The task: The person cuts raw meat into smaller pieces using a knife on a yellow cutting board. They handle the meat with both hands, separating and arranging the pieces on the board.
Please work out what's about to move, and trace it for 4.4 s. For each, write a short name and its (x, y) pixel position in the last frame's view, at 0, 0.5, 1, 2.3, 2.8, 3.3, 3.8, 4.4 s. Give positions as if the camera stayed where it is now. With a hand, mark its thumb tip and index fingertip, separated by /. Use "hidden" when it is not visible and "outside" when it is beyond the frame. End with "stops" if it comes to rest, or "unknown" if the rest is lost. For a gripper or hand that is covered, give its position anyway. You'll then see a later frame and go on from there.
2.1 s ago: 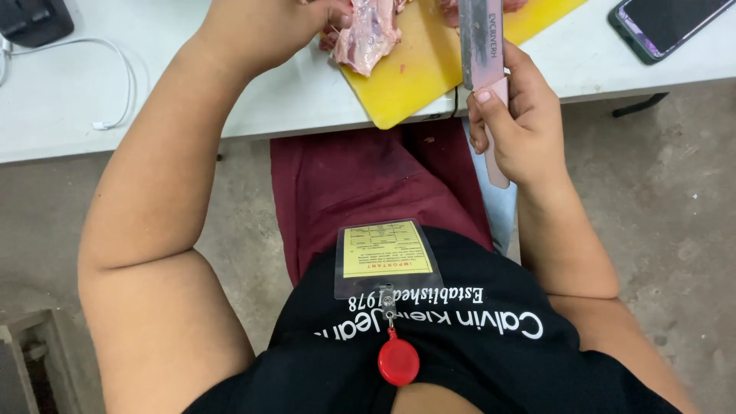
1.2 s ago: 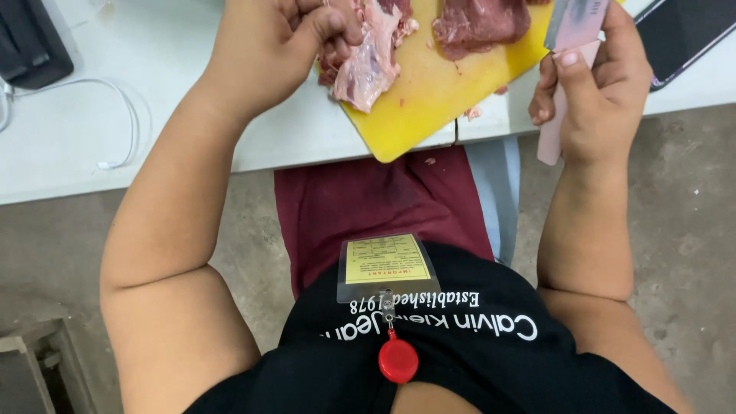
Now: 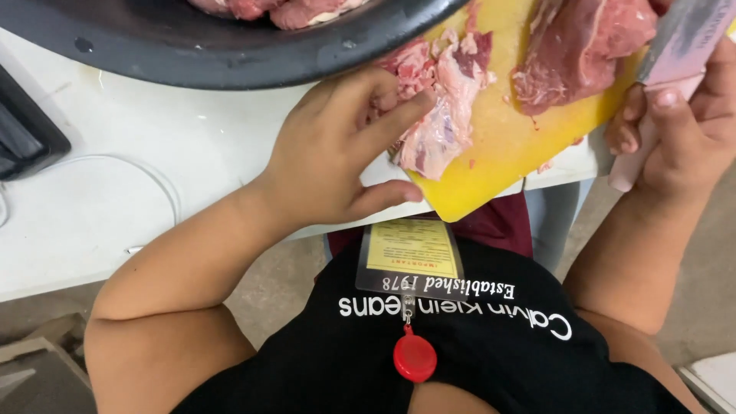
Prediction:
pink kitchen knife: (681, 52) (683, 55) (678, 48) (686, 51) (628, 76) (603, 66) (663, 58) (641, 65)
large chunk of red meat: (581, 44) (581, 44) (581, 44) (578, 35) (594, 38) (584, 39) (601, 27) (567, 52)
left hand: (419, 194)/(424, 103) (386, 266)/(405, 174) (546, 121)/(632, 53) outside/(536, 24) outside/(563, 36) outside/(561, 30) (535, 5)/(555, 33) (633, 37)/(621, 89)
right hand: (660, 90)/(697, 30) (664, 83)/(697, 32) (661, 74)/(677, 19) (658, 94)/(671, 36) (612, 125)/(653, 56) (596, 110)/(630, 32) (640, 96)/(696, 21) (537, 74)/outside

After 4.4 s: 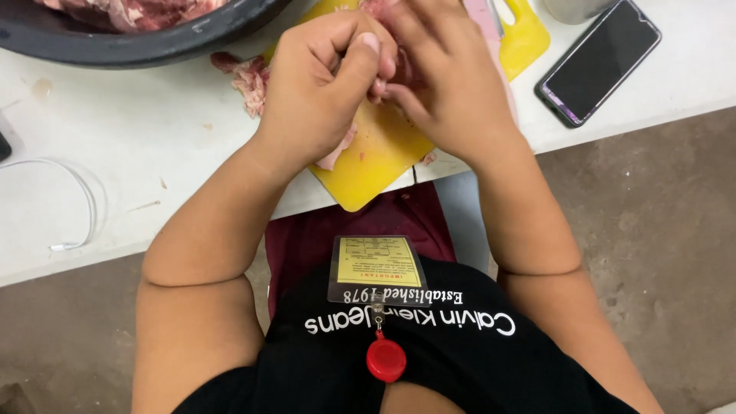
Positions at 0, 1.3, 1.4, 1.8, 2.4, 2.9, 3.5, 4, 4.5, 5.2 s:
large chunk of red meat: (397, 58) (359, 46) (356, 45) (347, 48) (349, 48) (326, 56) (318, 86) (356, 72) (395, 62) (370, 79)
left hand: (370, 37)/(381, 77) (264, 96)/(282, 93) (257, 91)/(272, 82) (240, 103)/(254, 80) (247, 104)/(250, 72) (223, 106)/(217, 64) (267, 94)/(265, 64) (364, 52)/(371, 51) (395, 38)/(408, 10) outside/(402, 33)

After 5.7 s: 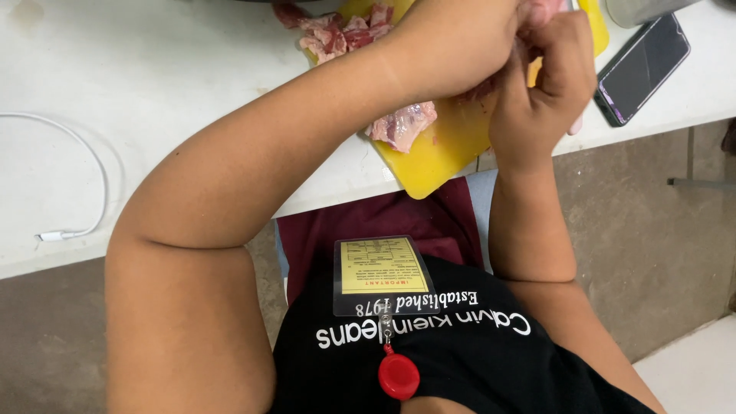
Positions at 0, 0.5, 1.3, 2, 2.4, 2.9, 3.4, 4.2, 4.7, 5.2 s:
large chunk of red meat: (523, 40) (495, 56) (506, 57) (484, 44) (469, 35) (469, 35) (469, 35) (463, 43) (476, 47) (487, 50)
left hand: (530, 13)/(508, 46) (482, 32)/(493, 42) (514, 34)/(507, 56) (495, 34)/(515, 49) unknown
right hand: (529, 36)/(520, 47) (626, 49)/(593, 68) (543, 45)/(532, 62) (582, 64)/(527, 28) (640, 79)/(551, 33) (521, 110)/(488, 64) (530, 62)/(517, 34) (499, 54)/(491, 52) unknown

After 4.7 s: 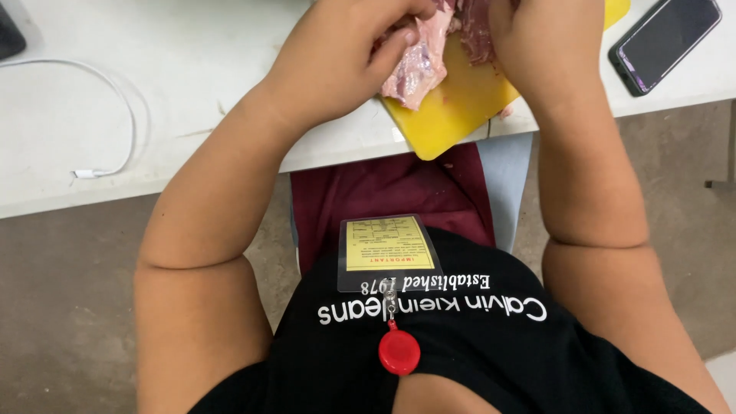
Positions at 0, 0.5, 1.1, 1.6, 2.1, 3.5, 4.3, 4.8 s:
large chunk of red meat: (502, 17) (513, 22) (475, 19) (485, 11) (486, 14) hidden (485, 23) (520, 21)
left hand: (403, 40)/(422, 22) (404, 35)/(434, 14) (446, 53)/(438, 34) (460, 51)/(459, 32) (455, 36)/(456, 30) (451, 22)/(461, 21) (451, 41)/(451, 35) (457, 24)/(464, 16)

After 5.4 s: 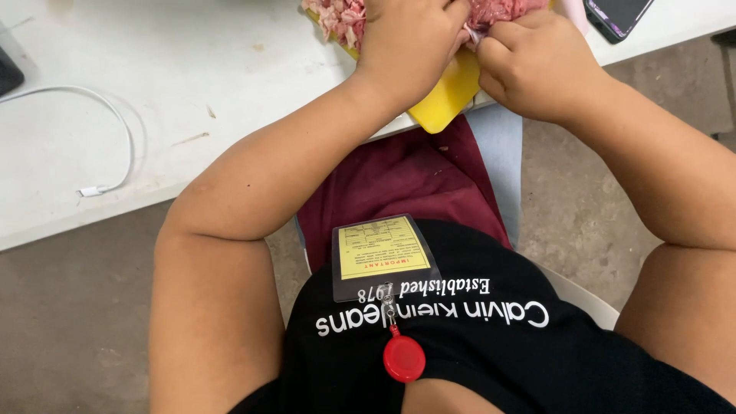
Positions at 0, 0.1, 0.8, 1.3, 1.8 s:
large chunk of red meat: (501, 12) (503, 14) (502, 29) outside outside
left hand: (458, 29)/(446, 26) (460, 30)/(448, 23) (457, 35)/(448, 19) (461, 14)/(469, 3) (464, 8)/outside
right hand: (485, 54)/(504, 60) (488, 56)/(509, 63) (495, 74)/(513, 66) (492, 12)/(510, 30) (494, 26)/(516, 14)

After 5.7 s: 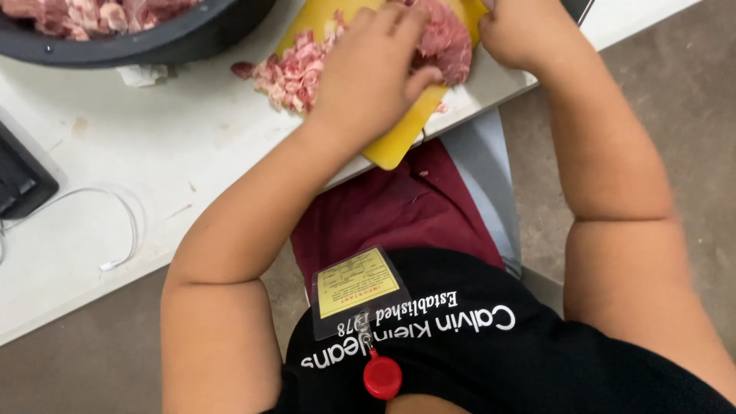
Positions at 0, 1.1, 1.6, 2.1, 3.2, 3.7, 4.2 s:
pink kitchen knife: hidden outside outside outside outside outside (483, 11)
large chunk of red meat: (442, 41) hidden hidden (420, 19) outside outside (414, 12)
right hand: (496, 20)/(497, 19) (555, 55)/(556, 18) (583, 49)/(575, 21) (575, 51)/(557, 33) (532, 63)/(537, 45) (533, 57)/(535, 30) (489, 74)/(490, 66)

